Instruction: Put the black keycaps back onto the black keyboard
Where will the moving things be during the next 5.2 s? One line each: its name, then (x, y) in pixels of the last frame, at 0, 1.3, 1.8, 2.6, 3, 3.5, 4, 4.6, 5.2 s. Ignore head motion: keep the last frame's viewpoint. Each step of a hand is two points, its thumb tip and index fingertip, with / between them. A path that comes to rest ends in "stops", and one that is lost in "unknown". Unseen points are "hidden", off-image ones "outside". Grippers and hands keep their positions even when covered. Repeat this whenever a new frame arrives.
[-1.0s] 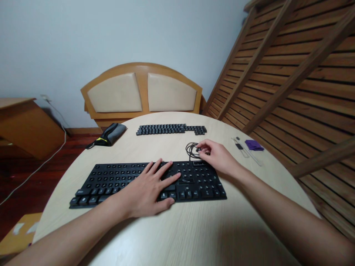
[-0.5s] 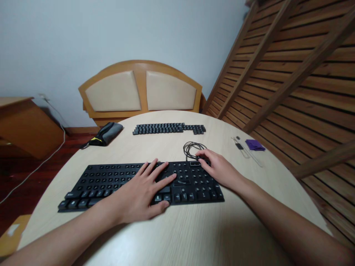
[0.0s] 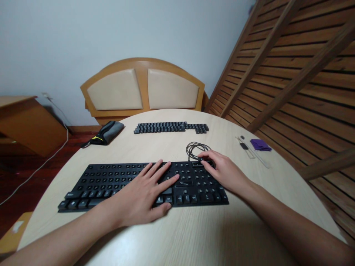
black keycap: (200, 159) (186, 187) (186, 189) (186, 186) (185, 186) (185, 187) (186, 187) stops
left hand: (169, 205)/(179, 176) (170, 206)/(179, 176) (170, 206)/(179, 176) (170, 206)/(179, 176) (170, 206)/(182, 179) (169, 206)/(184, 183) (168, 205)/(185, 184) (169, 205)/(186, 188) (168, 205)/(186, 187)
right hand: (203, 161)/(198, 158) (191, 189)/(183, 186) (189, 191)/(181, 192) (190, 191)/(186, 196) (191, 191)/(187, 196) (192, 191)/(188, 196) (190, 191)/(188, 196) (209, 157)/(205, 157) (206, 156)/(205, 158)

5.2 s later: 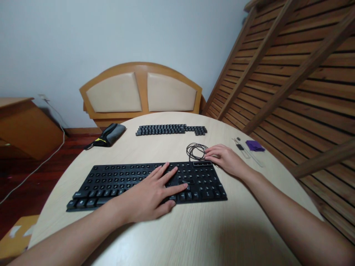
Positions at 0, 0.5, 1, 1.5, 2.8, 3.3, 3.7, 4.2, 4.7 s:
black keycap: (197, 134) (197, 134) (198, 136) (201, 153) (203, 183) stops
left hand: (172, 203)/(188, 186) (171, 202)/(187, 186) (171, 203)/(188, 185) (167, 202)/(185, 187) (176, 209)/(190, 189) stops
right hand: (206, 156)/(204, 159) (200, 139)/(197, 132) (199, 138)/(197, 137) (201, 154)/(198, 153) (203, 188)/(198, 185) (203, 190)/(199, 187) (203, 184)/(197, 181) (204, 182)/(199, 182) (204, 187)/(199, 185)

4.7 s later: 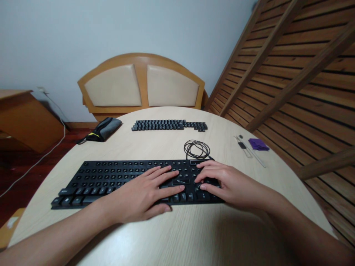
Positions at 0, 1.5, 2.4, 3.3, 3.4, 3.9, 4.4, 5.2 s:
right hand: (200, 187)/(195, 185) (200, 188)/(194, 189) (206, 190)/(196, 190) (208, 191)/(196, 190) (207, 191)/(196, 191) (195, 190)/(188, 182) (191, 193)/(184, 167) (201, 135)/(200, 128)

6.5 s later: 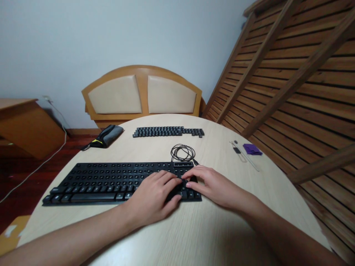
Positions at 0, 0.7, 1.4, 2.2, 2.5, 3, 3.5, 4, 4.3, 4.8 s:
black keycap: (185, 181) (184, 186) (184, 187) (183, 189) (184, 188) (183, 188) (183, 188) hidden hidden hidden
right hand: (186, 184)/(183, 181) (185, 188)/(182, 187) (188, 193)/(183, 189) (187, 190)/(184, 193) (187, 190)/(185, 194) (187, 190)/(185, 193) (193, 173)/(191, 176) (201, 154)/(201, 146) (201, 146)/(201, 137) (201, 143)/(199, 134)

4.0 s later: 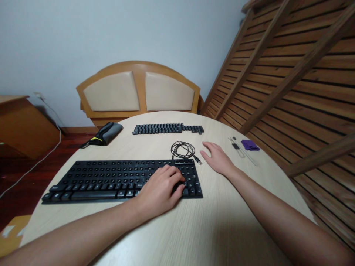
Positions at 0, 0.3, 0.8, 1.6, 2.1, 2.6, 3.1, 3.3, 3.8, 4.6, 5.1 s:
black keycap: (200, 133) (200, 133) (201, 134) (204, 149) (190, 175) (186, 177) (192, 174) (192, 175) (194, 176) (193, 181) (192, 182)
left hand: (182, 185)/(184, 184) (182, 186)/(184, 184) (182, 185)/(184, 183) (182, 185)/(184, 184) (183, 185)/(185, 179) (180, 180)/(182, 177) (182, 185)/(184, 180) (183, 190)/(185, 186) (185, 195)/(185, 188) stops
right hand: (201, 150)/(201, 143) (201, 143)/(201, 134) (201, 140)/(199, 131) (205, 149)/(201, 148) (190, 177)/(187, 176) (187, 180)/(183, 175) (193, 179)/(189, 176) (194, 180)/(190, 176) (194, 180)/(193, 177) (193, 185)/(193, 183) (194, 185)/(192, 183)

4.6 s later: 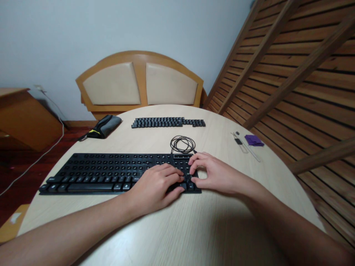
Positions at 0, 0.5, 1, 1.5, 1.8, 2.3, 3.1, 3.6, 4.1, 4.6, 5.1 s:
right hand: (192, 180)/(192, 178) (193, 180)/(191, 177) (191, 180)/(190, 179) (189, 180)/(189, 179) (192, 179)/(190, 180) (192, 179)/(191, 180) (192, 180)/(192, 181) (193, 178)/(192, 181) (197, 164)/(195, 168) (210, 144)/(210, 138) (205, 132)/(209, 122)

